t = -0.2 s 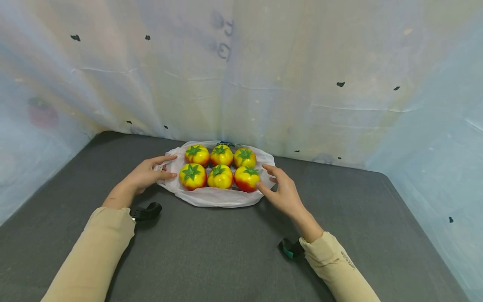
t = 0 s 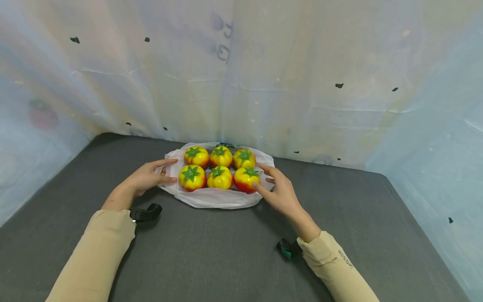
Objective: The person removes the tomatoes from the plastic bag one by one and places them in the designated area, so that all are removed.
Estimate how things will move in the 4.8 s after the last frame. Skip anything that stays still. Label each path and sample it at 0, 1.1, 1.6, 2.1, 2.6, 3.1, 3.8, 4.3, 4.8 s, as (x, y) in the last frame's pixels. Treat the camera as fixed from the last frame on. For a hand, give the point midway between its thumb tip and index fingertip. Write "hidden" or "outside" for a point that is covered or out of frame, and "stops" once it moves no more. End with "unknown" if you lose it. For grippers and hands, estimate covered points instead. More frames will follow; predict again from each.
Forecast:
yellow-red tomato: (247, 180) (246, 178) (246, 178) (248, 176) (259, 171) (274, 167) (288, 165) stops
right hand: (253, 177) (246, 176) (246, 179) (247, 176) (259, 171) (274, 168) (288, 165) stops

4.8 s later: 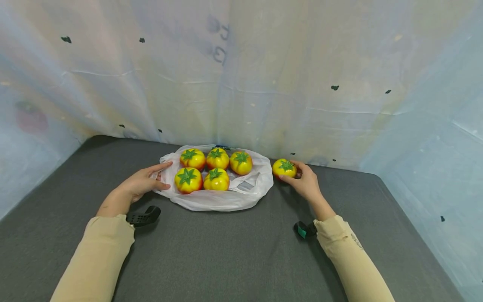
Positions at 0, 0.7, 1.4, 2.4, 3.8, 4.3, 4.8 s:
yellow-red tomato: (241, 163) (241, 163) (241, 163) (241, 163) (241, 162) (243, 160) (254, 159)
right hand: (284, 168) (286, 166) (292, 159) (252, 152) (240, 161) (243, 158) (254, 157)

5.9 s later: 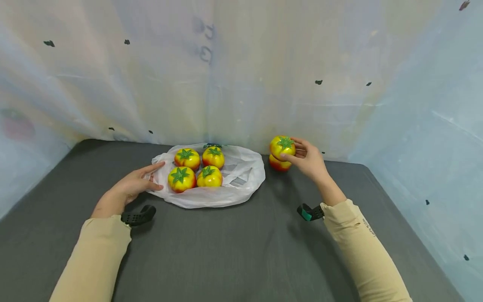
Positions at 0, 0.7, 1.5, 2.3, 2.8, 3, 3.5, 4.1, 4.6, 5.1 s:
yellow-red tomato: (282, 148) (300, 149) (304, 158) (304, 164) stops
right hand: (284, 147) (302, 148) (306, 156) (307, 162) (308, 162) (310, 159) (307, 150) (293, 148) (278, 148) (261, 153)

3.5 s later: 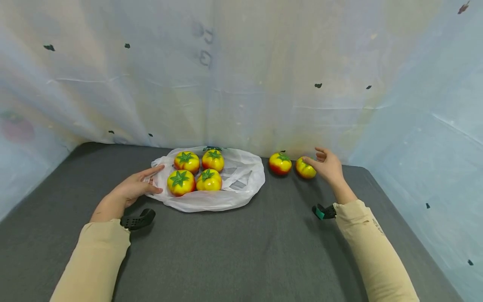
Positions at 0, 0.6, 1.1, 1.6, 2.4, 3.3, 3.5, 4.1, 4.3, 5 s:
right hand: (308, 153) (293, 151) (278, 151) (261, 156) (242, 165) (220, 175) (215, 176) (209, 179) stops

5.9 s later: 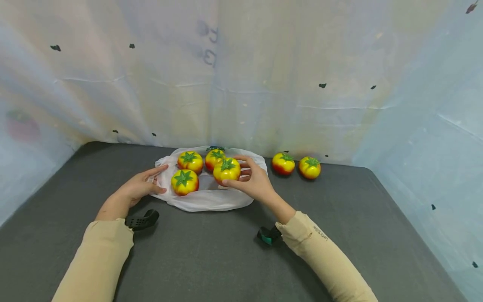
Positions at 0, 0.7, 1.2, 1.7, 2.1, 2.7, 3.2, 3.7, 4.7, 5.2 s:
yellow-red tomato: (226, 171) (243, 172) (254, 172) (269, 173) (277, 175) (287, 178) (300, 180) (312, 181) (329, 182) (335, 180)
right hand: (226, 171) (243, 170) (255, 171) (271, 171) (279, 173) (289, 176) (302, 177) (314, 178) (331, 178) (337, 176)

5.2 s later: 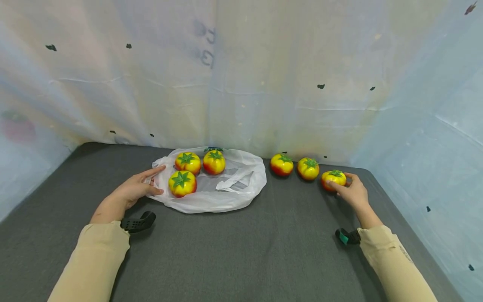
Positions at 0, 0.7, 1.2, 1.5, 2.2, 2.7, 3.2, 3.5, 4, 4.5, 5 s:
right hand: (336, 177) (335, 171) (336, 170) (340, 171) (344, 166) (330, 162) (311, 159) (299, 158) (279, 157) (264, 156) (250, 156)

